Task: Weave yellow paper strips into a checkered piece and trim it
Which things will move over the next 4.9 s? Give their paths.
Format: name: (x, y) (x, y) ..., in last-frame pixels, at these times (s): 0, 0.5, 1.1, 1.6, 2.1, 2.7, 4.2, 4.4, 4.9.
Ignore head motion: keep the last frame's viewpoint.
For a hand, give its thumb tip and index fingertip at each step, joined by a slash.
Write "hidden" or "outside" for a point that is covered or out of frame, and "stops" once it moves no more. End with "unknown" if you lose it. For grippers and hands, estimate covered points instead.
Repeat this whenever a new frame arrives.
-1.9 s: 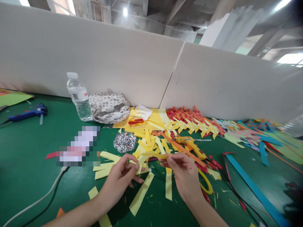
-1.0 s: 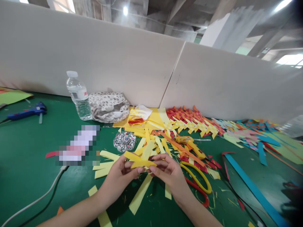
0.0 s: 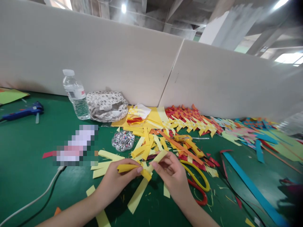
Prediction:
golden yellow paper strip: (134, 169) (136, 163) (133, 163) (133, 163) (133, 163) (134, 161) (130, 153) (127, 150) (125, 151)
pale yellow paper strip: (158, 160) (157, 159) (156, 162) (157, 159) (158, 161) (158, 163) (146, 151) (145, 150) (146, 148)
pale yellow paper strip: (167, 190) hidden hidden hidden hidden hidden (167, 179) (169, 181) (169, 183)
left hand: (143, 168)/(142, 171) (143, 173)/(141, 161) (141, 167)/(139, 160) (143, 168)/(140, 161) (142, 167)/(139, 160) (144, 172)/(140, 161) (140, 165)/(135, 160) stops
right hand: (153, 163)/(156, 155) (148, 167)/(153, 153) (147, 168)/(154, 151) (150, 164)/(157, 148) (149, 166)/(157, 148) (147, 167)/(155, 151) (164, 163)/(169, 158) (163, 162)/(167, 158) (163, 151)/(163, 153)

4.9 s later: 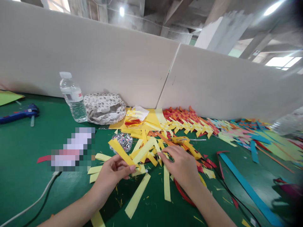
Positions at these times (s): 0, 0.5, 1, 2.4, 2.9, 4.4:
golden yellow paper strip: (123, 154) (121, 151) (119, 154) (125, 166) (128, 170) (136, 178)
pale yellow paper strip: (144, 151) (144, 150) (144, 148) (153, 166) (156, 173) (160, 193)
golden yellow paper strip: hidden hidden hidden (160, 153) (159, 160) (147, 177)
left hand: (137, 166)/(131, 165) (135, 163)/(132, 164) (134, 161)/(130, 162) (141, 173)/(135, 173) (144, 179)/(137, 180) (146, 194)/(145, 191)
right hand: (161, 154)/(161, 155) (148, 155)/(144, 157) (147, 158)/(141, 160) (161, 146)/(162, 144) (158, 149)/(159, 149) (143, 174)/(146, 169)

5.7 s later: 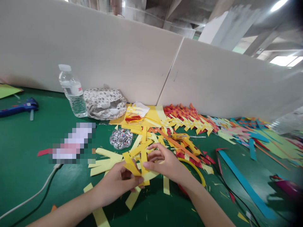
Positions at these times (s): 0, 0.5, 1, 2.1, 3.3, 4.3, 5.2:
golden yellow paper strip: (132, 166) (135, 176) (138, 171) (135, 159) (138, 159) (113, 135) (110, 137)
pale yellow paper strip: (151, 175) (155, 183) (154, 186) (150, 179) (151, 178) (131, 134) (133, 136)
golden yellow paper strip: (144, 163) (146, 165) (145, 166) (144, 159) (145, 157) (116, 133) (116, 136)
left hand: (145, 179)/(141, 176) (146, 185)/(141, 184) (145, 191)/(146, 176) (142, 171)/(140, 167) (144, 180)/(135, 167) (123, 147)/(118, 144) (124, 149)/(120, 147)
right hand: (145, 167)/(148, 151) (147, 176)/(145, 149) (145, 178)/(143, 150) (144, 177)/(144, 150) (141, 173)/(144, 161) (150, 150)/(146, 143) (152, 149)/(148, 144)

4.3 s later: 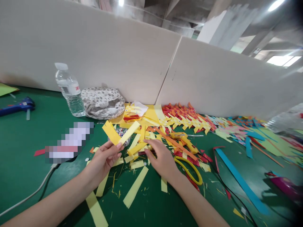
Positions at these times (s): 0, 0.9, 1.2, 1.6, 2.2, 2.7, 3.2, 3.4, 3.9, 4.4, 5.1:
golden yellow paper strip: (111, 134) (108, 136) (111, 137) (114, 138) (120, 143) (121, 143) (119, 142) (119, 142) (117, 140) (118, 142) (131, 155)
pale yellow paper strip: (129, 133) (131, 135) (134, 139) (138, 143) (140, 151) (138, 152) (143, 153) (142, 148) (139, 145) (143, 149) hidden
golden yellow paper strip: (114, 132) (114, 135) (116, 136) (120, 137) (125, 141) (126, 142) (125, 140) (124, 140) (123, 139) (123, 140) (138, 155)
golden yellow paper strip: (138, 149) (142, 149) (155, 151) (158, 140) (151, 131) (153, 165) (163, 152) (141, 139) (146, 154) (135, 158) (145, 153)
left hand: (121, 146)/(116, 143) (122, 148)/(118, 146) (125, 150)/(121, 148) (128, 151)/(122, 152) (133, 156)/(131, 151) (133, 156)/(132, 151) (133, 157)/(132, 150) (133, 157)/(132, 148) (131, 154)/(131, 147) (133, 156)/(131, 149) (137, 168)/(139, 164)
right hand: (148, 148)/(144, 141) (150, 148)/(146, 143) (161, 139)/(159, 134) (165, 138)/(164, 132) (150, 152)/(155, 133) (151, 157)/(147, 144) (155, 149)/(153, 144) (159, 148)/(154, 143) (147, 166)/(149, 144) (140, 159)/(147, 141) (142, 167)/(144, 144)

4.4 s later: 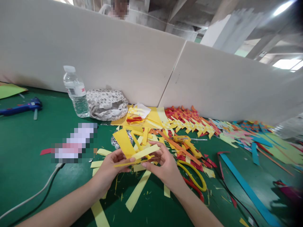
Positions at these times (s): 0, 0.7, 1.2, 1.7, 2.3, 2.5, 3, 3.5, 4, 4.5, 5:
golden yellow paper strip: (122, 144) (134, 158) (132, 157) (132, 158) (131, 155) (131, 156) (131, 155) (132, 156) (132, 155) (131, 155) (137, 165)
pale yellow paper strip: (146, 152) hidden hidden hidden hidden hidden hidden hidden (156, 167) (155, 169) (156, 193)
golden yellow paper strip: (127, 143) (141, 158) (138, 156) (138, 157) (136, 154) (136, 155) (137, 155) (138, 155) (137, 154) (137, 154) (143, 166)
golden yellow paper strip: (138, 161) (148, 156) (146, 156) (145, 158) (144, 154) (144, 154) (144, 154) (142, 154) (143, 154) (142, 154) (149, 168)
left hand: (136, 159)/(134, 151) (140, 171)/(142, 167) (143, 173)/(144, 160) (143, 175)/(145, 162) (143, 173)/(143, 159) (144, 173)/(143, 158) (142, 173)/(141, 160) (143, 173)/(141, 159) (142, 173)/(139, 157) (143, 174)/(140, 158) (145, 185)/(142, 170)
right hand: (143, 163)/(150, 144) (146, 171)/(147, 146) (142, 168)/(145, 149) (144, 166)/(147, 151) (144, 162)/(148, 151) (143, 166)/(148, 151) (143, 164)/(149, 152) (142, 166)/(147, 153) (143, 164)/(148, 153) (141, 164)/(146, 154) (146, 161)/(151, 143)

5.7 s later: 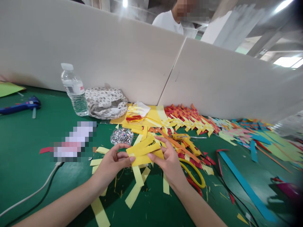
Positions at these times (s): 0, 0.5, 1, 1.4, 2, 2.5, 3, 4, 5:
golden yellow paper strip: (140, 146) (129, 131) (148, 155) (148, 160) (145, 158) (145, 160) (149, 168) stops
pale yellow paper strip: (138, 175) (131, 160) (133, 195) (135, 193) (133, 189) (133, 187) (127, 193) stops
golden yellow paper strip: (145, 151) (133, 134) (152, 164) (151, 167) (150, 166) (148, 167) (148, 177) stops
golden yellow paper strip: (148, 158) (138, 138) (155, 178) (153, 180) (151, 175) (149, 176) (147, 186) (146, 186) (148, 185)
pale yellow paper strip: (136, 190) (137, 188) (152, 139) (151, 140) (155, 148) (153, 150) (161, 139) (152, 160) hidden
left hand: (136, 158)/(130, 148) (124, 146)/(118, 141) (139, 166)/(137, 150) (140, 169)/(128, 163) (139, 167)/(137, 163) (139, 167)/(138, 164) (133, 173)/(139, 168) (139, 162)/(135, 164) (141, 188)/(138, 177)
right hand: (150, 153)/(156, 138) (140, 191)/(143, 181) (159, 142)/(161, 140) (154, 147)/(152, 142) (151, 155)/(152, 146) (150, 154)/(152, 153) (158, 144)/(160, 136) (159, 143)/(158, 148) (175, 148)/(174, 142)

